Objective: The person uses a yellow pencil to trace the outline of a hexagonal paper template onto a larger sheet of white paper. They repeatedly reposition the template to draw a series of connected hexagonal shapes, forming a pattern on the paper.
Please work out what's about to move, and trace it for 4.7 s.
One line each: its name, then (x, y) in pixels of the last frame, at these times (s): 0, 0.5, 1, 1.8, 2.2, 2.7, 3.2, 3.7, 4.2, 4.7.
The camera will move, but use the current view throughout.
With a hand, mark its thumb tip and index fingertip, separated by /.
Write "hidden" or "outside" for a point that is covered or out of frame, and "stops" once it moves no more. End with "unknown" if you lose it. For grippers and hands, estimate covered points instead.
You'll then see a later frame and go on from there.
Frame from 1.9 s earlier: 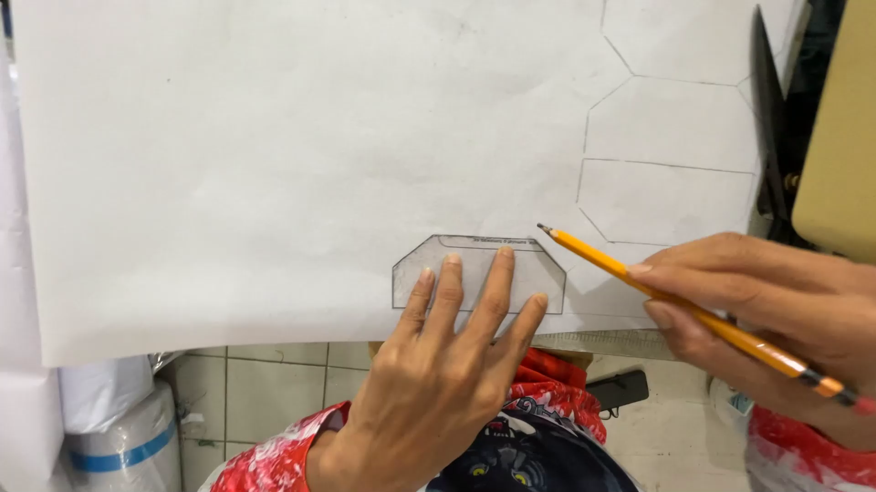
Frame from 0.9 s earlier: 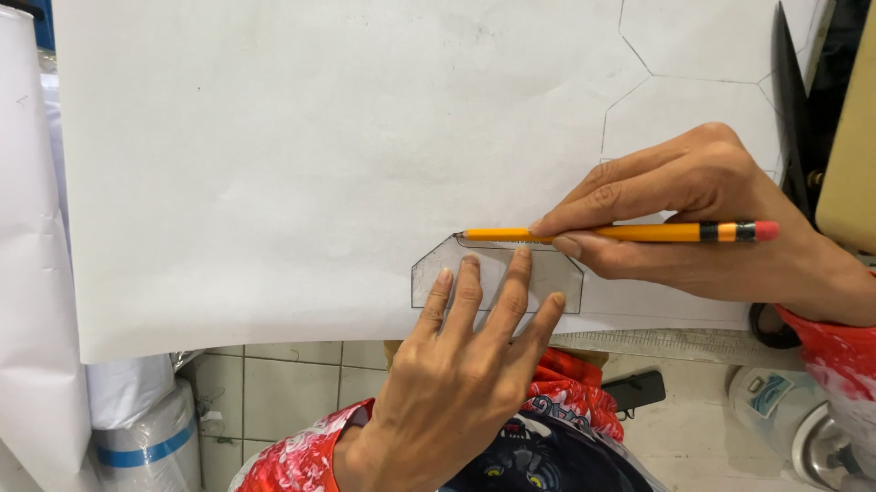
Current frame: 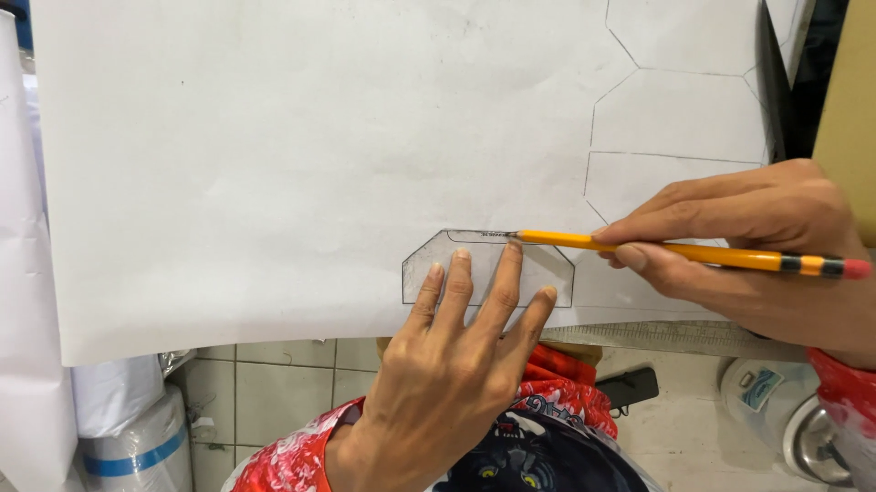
yellow pencil with red eraser: (684, 253) (632, 237) (645, 236) (708, 247) (516, 182) (517, 176) (604, 146) (631, 274) (539, 280) (494, 281)
left hand: (514, 322)/(548, 285) (516, 326)/(550, 285) (516, 324)/(552, 286) (515, 325)/(551, 287) (513, 328)/(547, 287) (517, 321)/(545, 287) (519, 327)/(546, 287) (541, 336)/(547, 286) (467, 289)/(549, 234) (452, 294)/(497, 242)
right hand: (625, 267)/(589, 238) (574, 250)/(543, 230) (582, 251)/(551, 232) (627, 258)/(590, 234) (455, 228)/(443, 221) (453, 222)/(444, 219) (512, 190)/(511, 187) (586, 272)/(596, 246) (535, 310)/(519, 278) (520, 307)/(519, 292)

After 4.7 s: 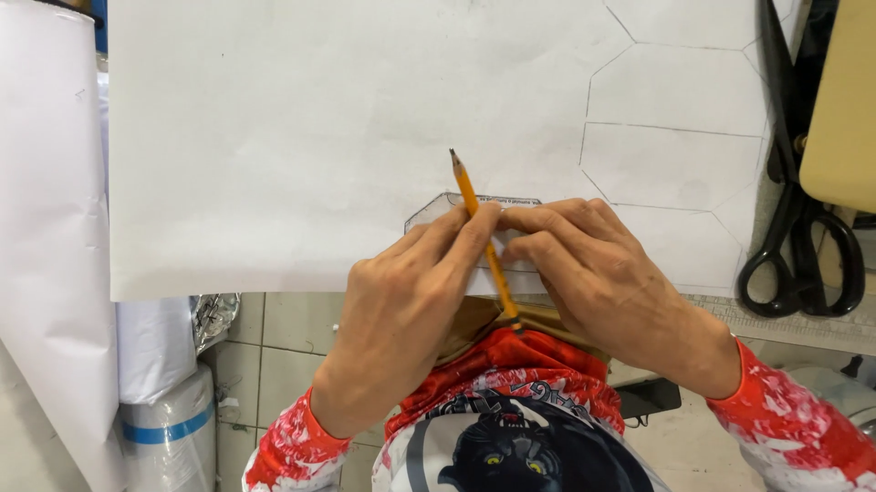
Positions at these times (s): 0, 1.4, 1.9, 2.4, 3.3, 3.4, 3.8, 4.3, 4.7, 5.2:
yellow pencil with red eraser: (487, 243) (349, 351) (362, 345) (356, 360) (351, 384) (351, 386) (350, 369) (354, 288) (473, 248) (490, 271)
left hand: (450, 257)/(489, 203) (377, 281)/(369, 277) (391, 281)/(389, 280) (387, 292)/(387, 296) (387, 308)/(380, 321) (385, 313)/(382, 326) (386, 295)/(381, 305) (402, 239)/(399, 215) (450, 241)/(463, 205) (477, 258)/(495, 240)
right hand: (512, 270)/(511, 255) (523, 273)/(439, 248) (522, 271)/(438, 249) (522, 256)/(439, 248) (525, 250)/(440, 247) (530, 251)/(438, 245) (528, 251)/(437, 246) (524, 248)/(441, 244) (518, 256)/(464, 234) (548, 264)/(530, 238)

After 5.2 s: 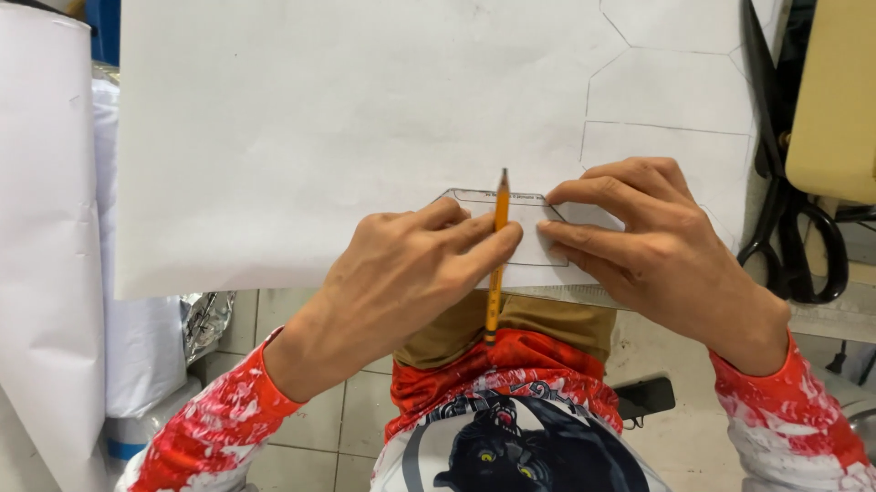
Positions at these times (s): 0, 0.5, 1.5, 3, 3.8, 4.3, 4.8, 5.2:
yellow pencil with red eraser: (497, 260) (528, 231) (542, 215) (656, 302) (720, 346) (766, 378) (528, 357) (529, 350)
hexagonal paper template: (498, 230) (495, 229) (501, 230) (499, 230) (516, 233) (524, 237) (535, 241) (532, 242)
left hand: (483, 248)/(502, 229) (505, 262)/(515, 244) (492, 264)/(535, 236) (480, 271)/(518, 257) (472, 267)/(472, 267) (473, 264)/(474, 272) (499, 274)/(472, 290) (492, 272)/(482, 280)
right hand: (552, 252)/(535, 226) (559, 246)/(568, 229) (613, 234)/(559, 206) (750, 338)/(689, 295) unknown

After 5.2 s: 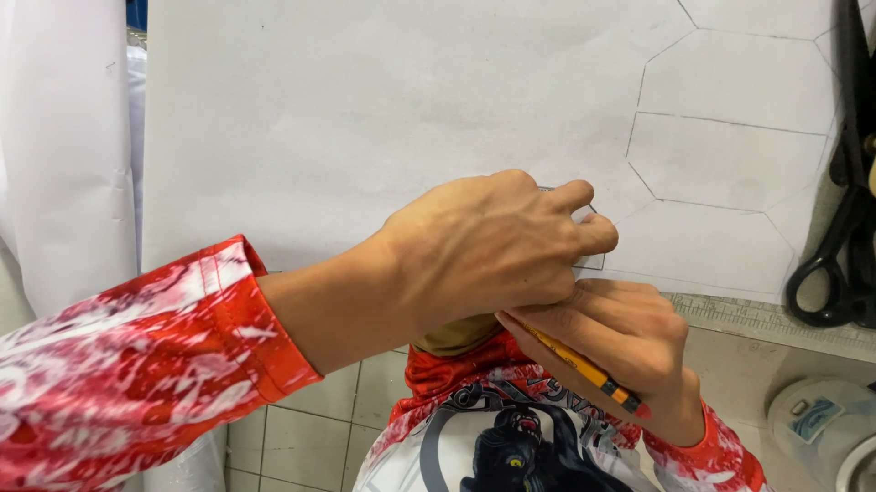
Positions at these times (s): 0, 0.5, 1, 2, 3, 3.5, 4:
yellow pencil with red eraser: (558, 350) (582, 354) (682, 369) (755, 388) (691, 243) (705, 238) (694, 64)
hexagonal paper template: (568, 232) (569, 232) (561, 226) (536, 221) (537, 206) (528, 41) (557, 101)
left hand: (521, 262)/(509, 270) (524, 260)/(518, 272) (515, 264)/(512, 271) (496, 259)/(495, 268) (486, 226)/(562, 205) (536, 113)/(528, 66) (463, 101)/(552, 102)
right hand: (506, 320)/(508, 308) (527, 322)/(527, 311) (621, 360)/(622, 327) (711, 390)/(682, 329) (656, 240)/(653, 222) (675, 245)/(657, 215) (647, 83)/(642, 58)

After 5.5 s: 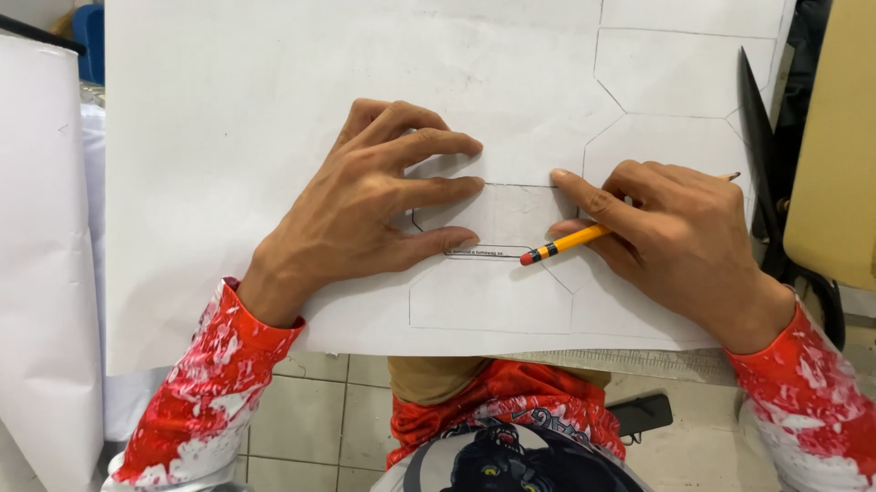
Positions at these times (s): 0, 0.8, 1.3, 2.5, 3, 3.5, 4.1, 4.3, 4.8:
yellow pencil with red eraser: (616, 224) (622, 222) (620, 225) (621, 229) (621, 228) (622, 227) (615, 223) (638, 216) (773, 296)
left hand: (483, 242)/(476, 194) (481, 243)/(478, 191) (477, 236)/(476, 195) (470, 227)/(475, 195) (458, 221)/(466, 194) (459, 224)/(476, 192) (497, 266)/(514, 237) (513, 261)/(504, 260) (524, 253)/(530, 251)
right hand: (555, 222)/(555, 176) (579, 211)/(570, 183) (571, 224)/(565, 188) (572, 227)/(565, 191) (573, 226)/(565, 188) (573, 227)/(564, 193) (581, 216)/(562, 202) (603, 200)/(578, 185) (697, 277)/(685, 232)

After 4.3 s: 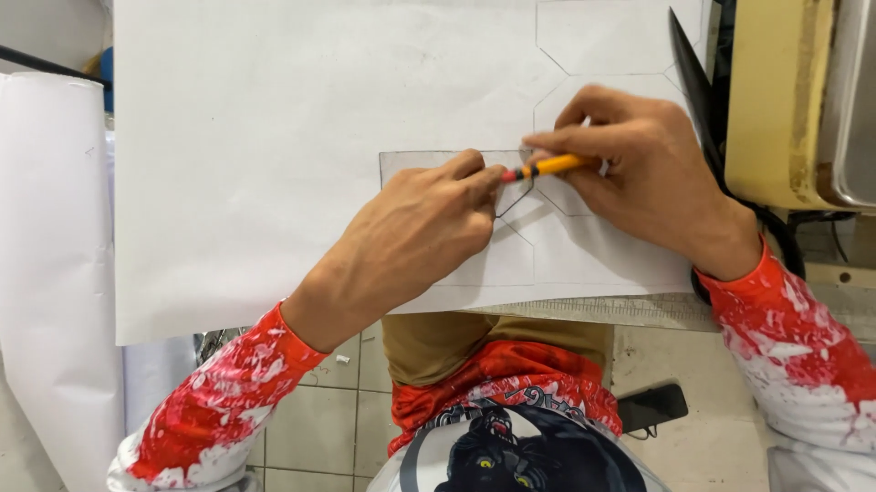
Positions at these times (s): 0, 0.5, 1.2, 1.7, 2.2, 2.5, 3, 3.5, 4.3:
yellow pencil with red eraser: (582, 160) (689, 204) (593, 242) (590, 269) (596, 242) (593, 276) (590, 261) (654, 249) (495, 102)
left hand: (476, 216)/(468, 216) (483, 205)/(488, 204) (480, 205)/(494, 192) (489, 206)/(494, 189) (486, 207)/(507, 174) (489, 204)/(498, 183) (485, 203)/(495, 189) (483, 212)/(489, 195) (496, 249)/(504, 184)
right hand: (551, 151)/(524, 136) (620, 193)/(613, 161) (567, 218)/(567, 190) (567, 243)/(556, 219) (574, 217)/(567, 192) (572, 245)/(562, 222) (569, 232)/(558, 207) (616, 218)/(619, 193) (438, 125)/(425, 121)

